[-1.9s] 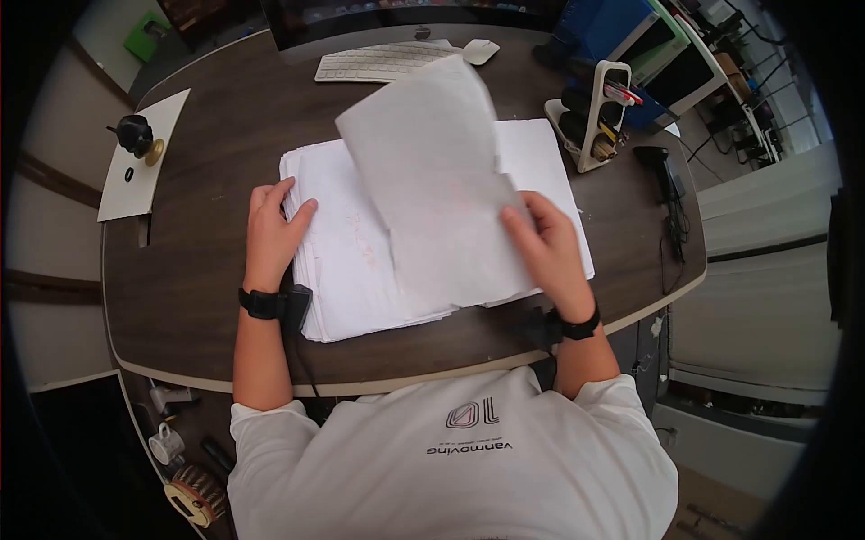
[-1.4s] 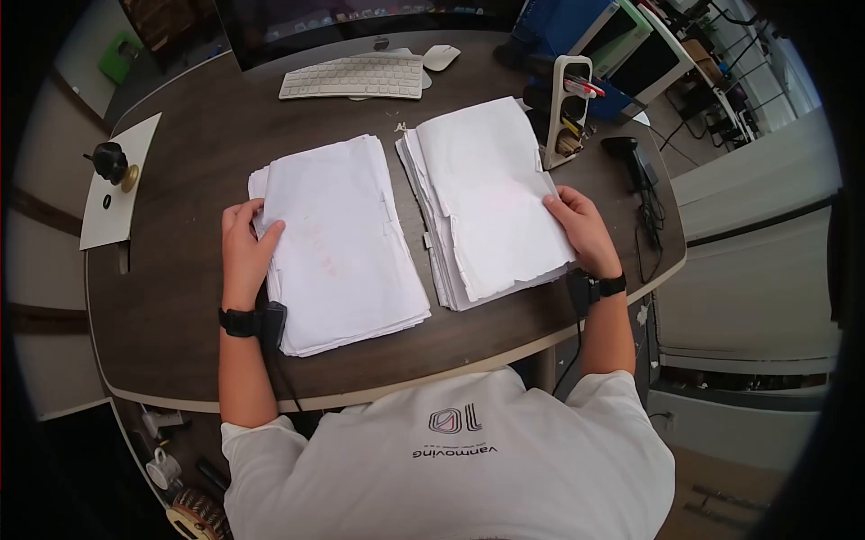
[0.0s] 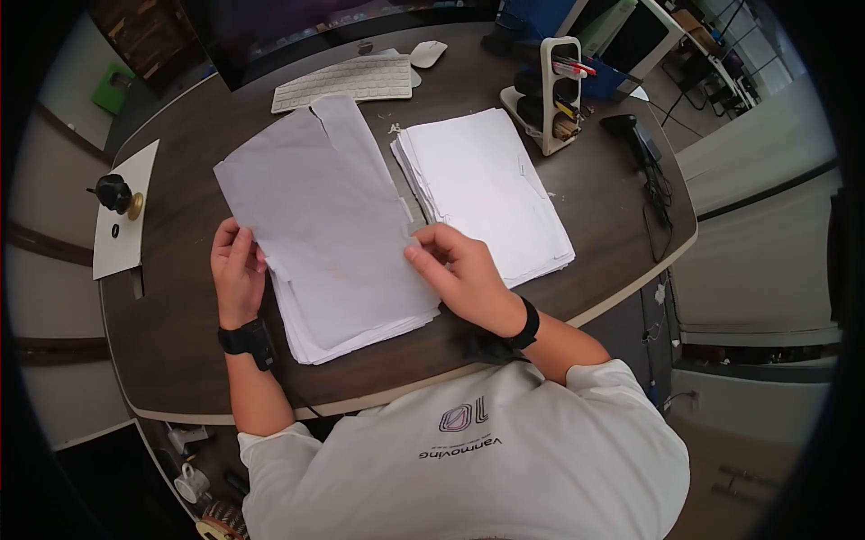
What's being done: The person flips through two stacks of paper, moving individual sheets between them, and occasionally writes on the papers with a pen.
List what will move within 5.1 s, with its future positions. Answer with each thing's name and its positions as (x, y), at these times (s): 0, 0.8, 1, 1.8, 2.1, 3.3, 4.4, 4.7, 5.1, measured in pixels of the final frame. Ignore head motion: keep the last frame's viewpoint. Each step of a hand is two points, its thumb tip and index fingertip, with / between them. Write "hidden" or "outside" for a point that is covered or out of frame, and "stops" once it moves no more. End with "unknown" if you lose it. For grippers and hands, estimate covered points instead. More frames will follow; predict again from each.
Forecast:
white sheet with faint orange marks: (327, 216) (484, 202) (482, 202) (483, 199) (483, 199) hidden hidden hidden hidden
creased sheet with handwritten columns: hidden (342, 247) (342, 247) (321, 242) (304, 246) (485, 201) stops
left hand: (240, 226)/(243, 218) (279, 236)/(251, 212) (278, 237)/(251, 211) (249, 239)/(252, 209) (230, 247)/(230, 209) (277, 234)/(256, 216) (267, 235)/(263, 233) stops
right hand: (404, 262)/(411, 251) (544, 198)/(547, 186) (539, 200)/(541, 186) (432, 270)/(433, 243) (379, 280)/(387, 254) (546, 210)/(550, 194) (402, 276)/(397, 233) (432, 264)/(430, 225) (426, 266)/(422, 251)

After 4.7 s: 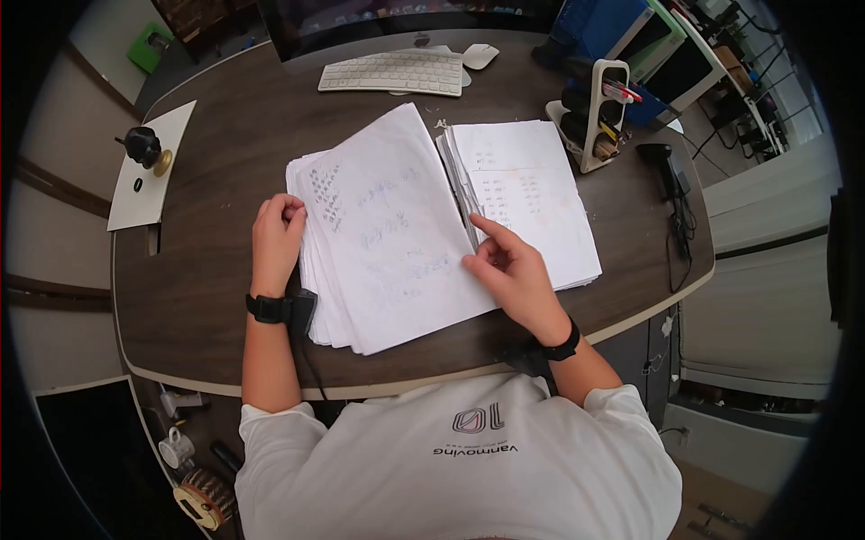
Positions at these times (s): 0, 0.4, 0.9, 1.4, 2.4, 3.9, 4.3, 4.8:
sheet with blue and black handwriting: (395, 232) (385, 234) (552, 175) (527, 210) (532, 203) hidden hidden hidden
sheet with blue square patch: hidden hidden (379, 235) (379, 235) (350, 226) (528, 203) stops
left hand: (300, 210)/(297, 206) (305, 207)/(299, 203) (320, 215)/(295, 188) (309, 215)/(291, 189) (263, 202)/(267, 182) (306, 209)/(295, 210) (298, 205)/(293, 205) (288, 193)/(288, 192)
right hand: (467, 261)/(470, 222) (461, 261)/(458, 246) (611, 213)/(605, 205) (589, 230)/(591, 220) (450, 262)/(461, 227) (595, 224)/(590, 230) (591, 230)/(595, 229) (435, 269)/(450, 221)

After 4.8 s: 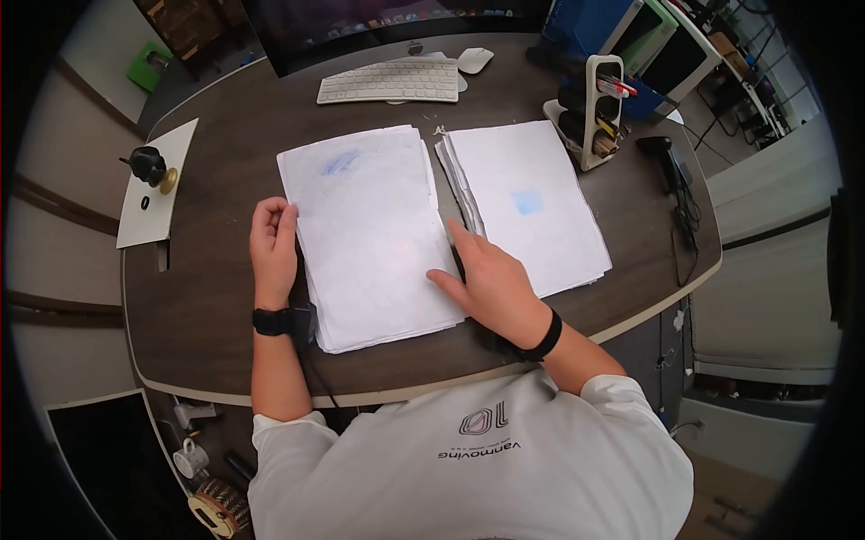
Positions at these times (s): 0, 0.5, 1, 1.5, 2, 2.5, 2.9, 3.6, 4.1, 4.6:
sheet with blue scribble: (372, 236) (362, 234) (352, 228) (442, 199) (531, 206) (525, 207) (524, 212) (524, 212) hidden hidden
blank white sheet: hidden hidden hidden (337, 246) (367, 237) (363, 238) (361, 239) (340, 215) (541, 203) (521, 210)
left hand: (291, 207)/(291, 206) (279, 207)/(283, 204) (261, 214)/(279, 193) (282, 204)/(286, 199) (300, 211)/(300, 205) (300, 210)/(301, 209) (295, 209)/(296, 207) (256, 225)/(268, 196) (313, 223)/(293, 210) (319, 228)/(299, 208)
right hand: (439, 275)/(452, 227) (429, 256)/(444, 200) (396, 200)/(399, 196) (513, 165)/(500, 159) (569, 160)/(569, 164) (556, 161)/(566, 164) (561, 229)/(590, 191) (414, 278)/(417, 265) (599, 221)/(588, 225) (580, 219)/(583, 220)

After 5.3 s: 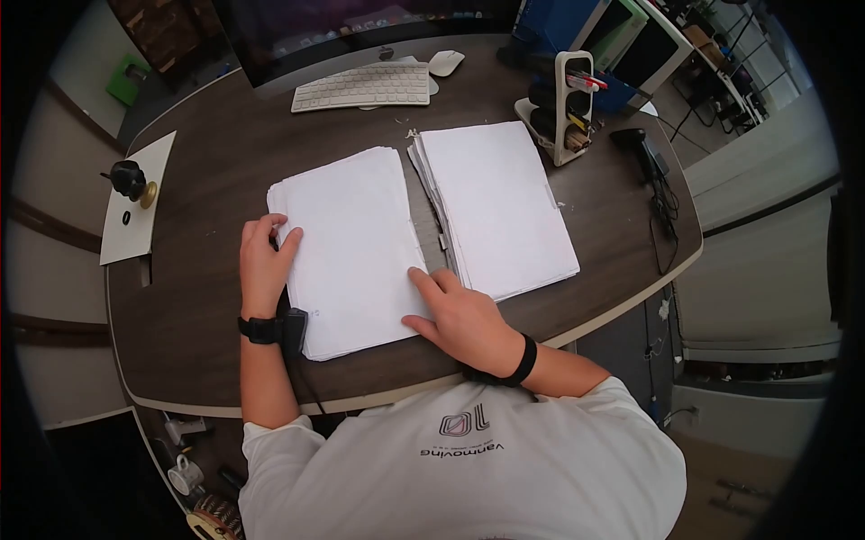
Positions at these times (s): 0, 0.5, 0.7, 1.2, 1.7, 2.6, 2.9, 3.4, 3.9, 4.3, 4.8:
sheet with small blue corner note: (351, 250) (360, 248) (358, 248) (451, 209) (498, 205) (506, 198) (506, 198) hidden hidden hidden hidden
blank white sheet: hidden hidden hidden (348, 256) (348, 256) (346, 218) (366, 221) (503, 203) stops
sheet with small central ink marks: hidden hidden hidden hidden hidden hidden (352, 248) (352, 248) (352, 248) (352, 248) (336, 237)
left hand: (296, 233)/(282, 221) (286, 236)/(286, 217) (293, 237)/(284, 215) (302, 238)/(276, 213) (296, 237)/(273, 211) (263, 212)/(268, 208) (264, 218)/(269, 222) (296, 236)/(274, 217) (295, 236)/(271, 213) (288, 234)/(272, 228) (260, 213)/(265, 208)
right hand: (416, 319)/(416, 276) (425, 311)/(423, 269) (423, 309)/(415, 268) (547, 229)/(540, 211) (573, 227)/(568, 213) (442, 288)/(442, 262) (468, 264)/(467, 265) (574, 234)/(570, 234) (570, 235)/(576, 231) (566, 247)/(582, 229) (439, 302)/(439, 282)

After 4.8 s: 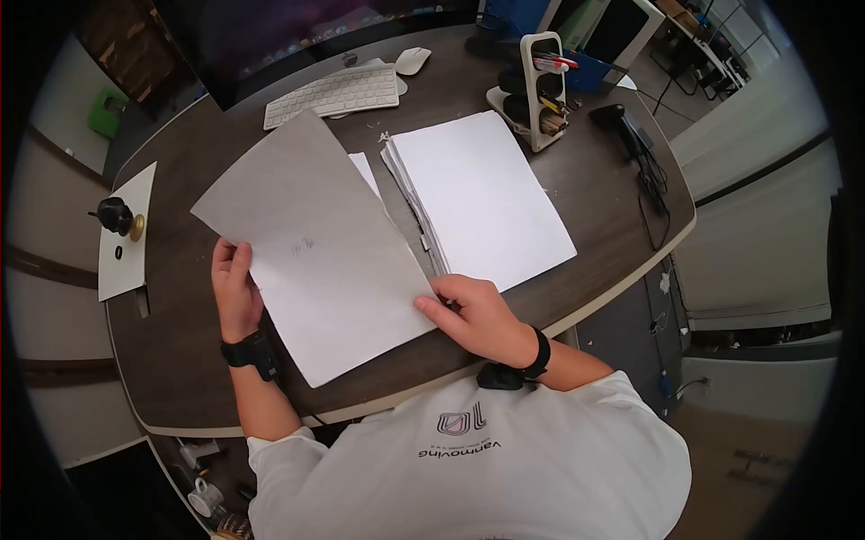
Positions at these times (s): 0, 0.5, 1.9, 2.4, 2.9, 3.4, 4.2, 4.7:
sheet with small central ink marks: (318, 250) (496, 190) (486, 190) (486, 190) (486, 190) hidden hidden hidden
white sheet with side tear: hidden (338, 258) (316, 244) (326, 254) (397, 241) (485, 202) (478, 206) (474, 198)
left hand: (240, 236)/(245, 230) (280, 251)/(257, 237) (240, 241)/(239, 227) (249, 246)/(250, 226) (260, 240)/(261, 235) (281, 253)/(257, 234) (271, 247)/(256, 238) (271, 246)/(261, 243)
right hand: (423, 304)/(421, 285) (580, 217)/(571, 213) (438, 292)/(437, 262) (423, 317)/(433, 313) (513, 262)/(497, 256) (570, 223)/(564, 216) (562, 239)/(568, 222) (440, 305)/(436, 288)

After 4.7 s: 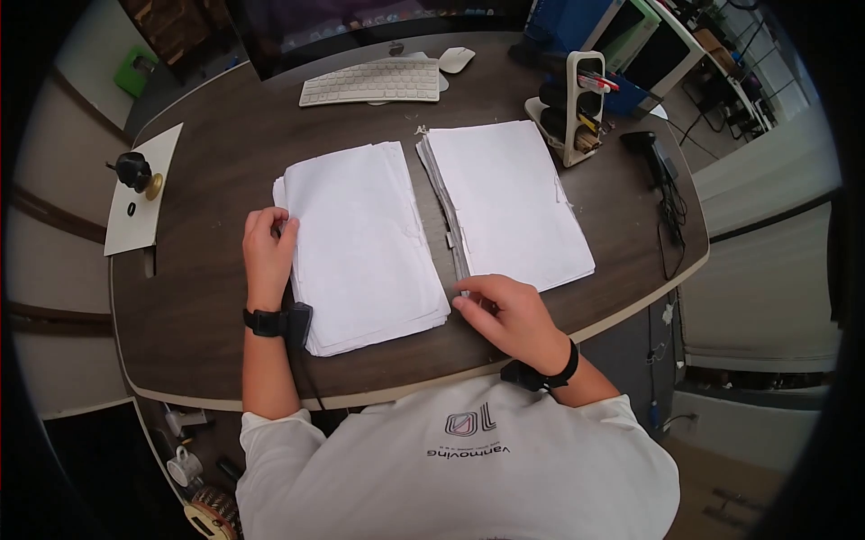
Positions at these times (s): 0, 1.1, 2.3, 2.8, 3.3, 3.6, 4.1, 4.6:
white sheet with frayed edge: (359, 243) (489, 208) (522, 207) (522, 207) (522, 207) hidden hidden hidden
blank white sheet: hidden (360, 248) (360, 248) (355, 243) (344, 218) (487, 189) (510, 213) (507, 209)
left hand: (294, 222)/(284, 218) (289, 216)/(279, 203) (298, 225)/(273, 202) (281, 220)/(272, 213) (248, 207)/(255, 201) (272, 211)/(269, 208) (301, 230)/(279, 209) (293, 223)/(282, 224)
right hand: (461, 304)/(459, 286) (576, 245)/(567, 236) (554, 282)/(584, 233) (529, 302)/(538, 264) (444, 296)/(444, 283) (568, 246)/(555, 238) (583, 246)/(589, 231) (574, 246)/(587, 226)

